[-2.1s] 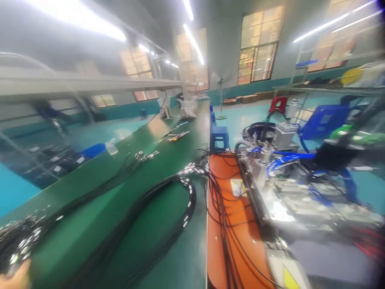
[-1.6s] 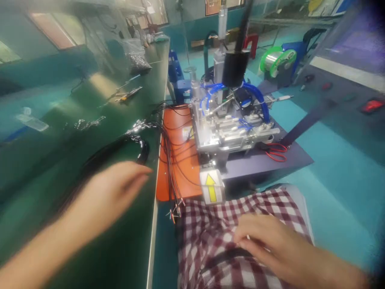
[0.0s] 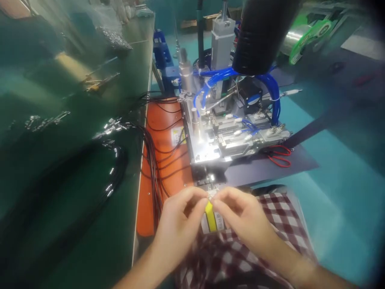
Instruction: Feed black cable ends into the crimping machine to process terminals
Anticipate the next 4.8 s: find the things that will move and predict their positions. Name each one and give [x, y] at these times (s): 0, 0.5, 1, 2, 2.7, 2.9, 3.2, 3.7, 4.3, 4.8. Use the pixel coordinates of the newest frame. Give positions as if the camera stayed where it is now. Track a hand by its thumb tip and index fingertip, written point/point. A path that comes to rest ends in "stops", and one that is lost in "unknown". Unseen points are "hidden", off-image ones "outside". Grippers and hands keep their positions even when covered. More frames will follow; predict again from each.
black cable with stripped wire ends: [209, 198] [209, 194] [211, 199] [208, 197] [212, 210] [209, 206] [207, 198] [204, 200] [204, 198] [204, 197]
left hand: [207, 201]/[210, 204] [207, 199]/[211, 196] [212, 199]/[210, 201] [207, 199]/[206, 200] [215, 213]/[213, 218] [212, 208]/[211, 212] [207, 201]/[205, 207] [205, 199]/[203, 206] stops
right hand: [213, 200]/[215, 210] [212, 194]/[213, 201] [214, 200]/[216, 210] [210, 195]/[211, 200] [217, 205]/[215, 213] [214, 199]/[213, 207] [219, 198]/[215, 196] [221, 205]/[204, 206] [217, 208]/[207, 199] [207, 196]/[207, 197]

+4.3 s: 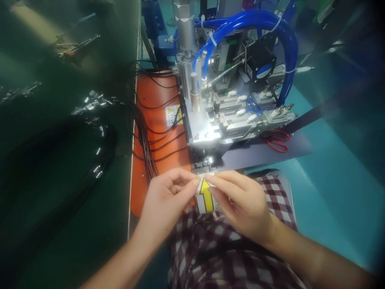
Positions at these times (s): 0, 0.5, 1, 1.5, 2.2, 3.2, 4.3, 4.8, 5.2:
black cable with stripped wire ends: [202, 180] [202, 179] [202, 179] [205, 173] [208, 167] [207, 165] [207, 168] stops
left hand: [202, 180]/[199, 186] [201, 180]/[199, 187] [202, 177]/[199, 186] [209, 174]/[205, 180] [209, 164]/[203, 178] [212, 165]/[205, 174] [210, 169]/[204, 179] stops
right hand: [215, 190]/[205, 180] [205, 177]/[204, 179] [207, 177]/[209, 186] [211, 171]/[210, 179] [212, 164]/[214, 172] [210, 166]/[208, 169] [209, 168]/[211, 172] stops

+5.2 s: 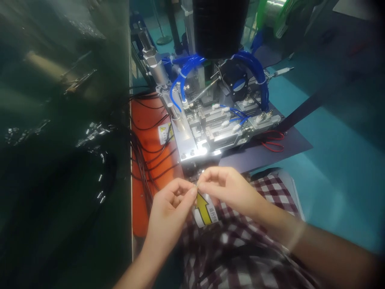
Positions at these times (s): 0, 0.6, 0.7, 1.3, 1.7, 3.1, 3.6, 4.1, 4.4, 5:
black cable with stripped wire ends: [197, 187] [197, 187] [197, 187] [198, 189] [198, 183] [199, 176] [200, 175] stops
left hand: [199, 187]/[195, 198] [197, 189]/[195, 198] [198, 189]/[196, 199] [199, 191]/[198, 195] [196, 185]/[194, 194] [197, 173]/[197, 183] [199, 174]/[198, 179] [197, 177]/[198, 176] [193, 178]/[198, 174] [188, 180]/[198, 175]
right hand: [199, 188]/[201, 192] [197, 189]/[200, 194] [198, 187]/[201, 192] [201, 187]/[205, 196] [203, 181]/[202, 188] [203, 180]/[203, 186] [204, 171]/[203, 178] [206, 172]/[206, 174] [208, 168]/[208, 173] [209, 171]/[209, 176]

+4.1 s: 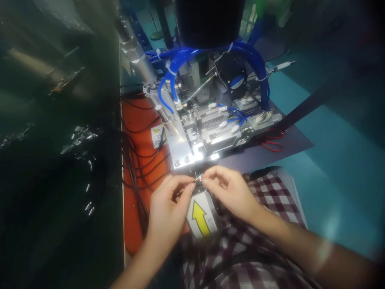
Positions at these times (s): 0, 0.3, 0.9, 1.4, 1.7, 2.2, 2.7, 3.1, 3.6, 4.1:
left hand: [193, 186]/[194, 184] [189, 186]/[194, 181] [184, 189]/[195, 183] stops

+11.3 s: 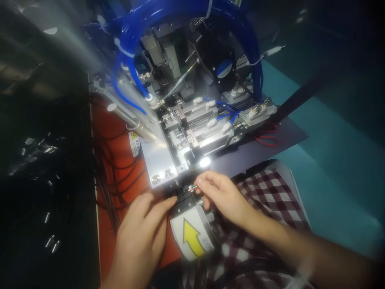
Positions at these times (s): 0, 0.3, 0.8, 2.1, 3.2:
black cable with stripped wire ends: [179, 197] [174, 198] [174, 199] [154, 210] [147, 223]
left hand: [162, 211]/[173, 201] [160, 210]/[171, 201] [159, 214]/[170, 204] [134, 226]/[153, 213] [133, 232]/[152, 225]
right hand: [196, 179]/[197, 190] [192, 184]/[195, 192] [194, 187]/[196, 190] [189, 189]/[198, 196] [242, 232]/[251, 240]

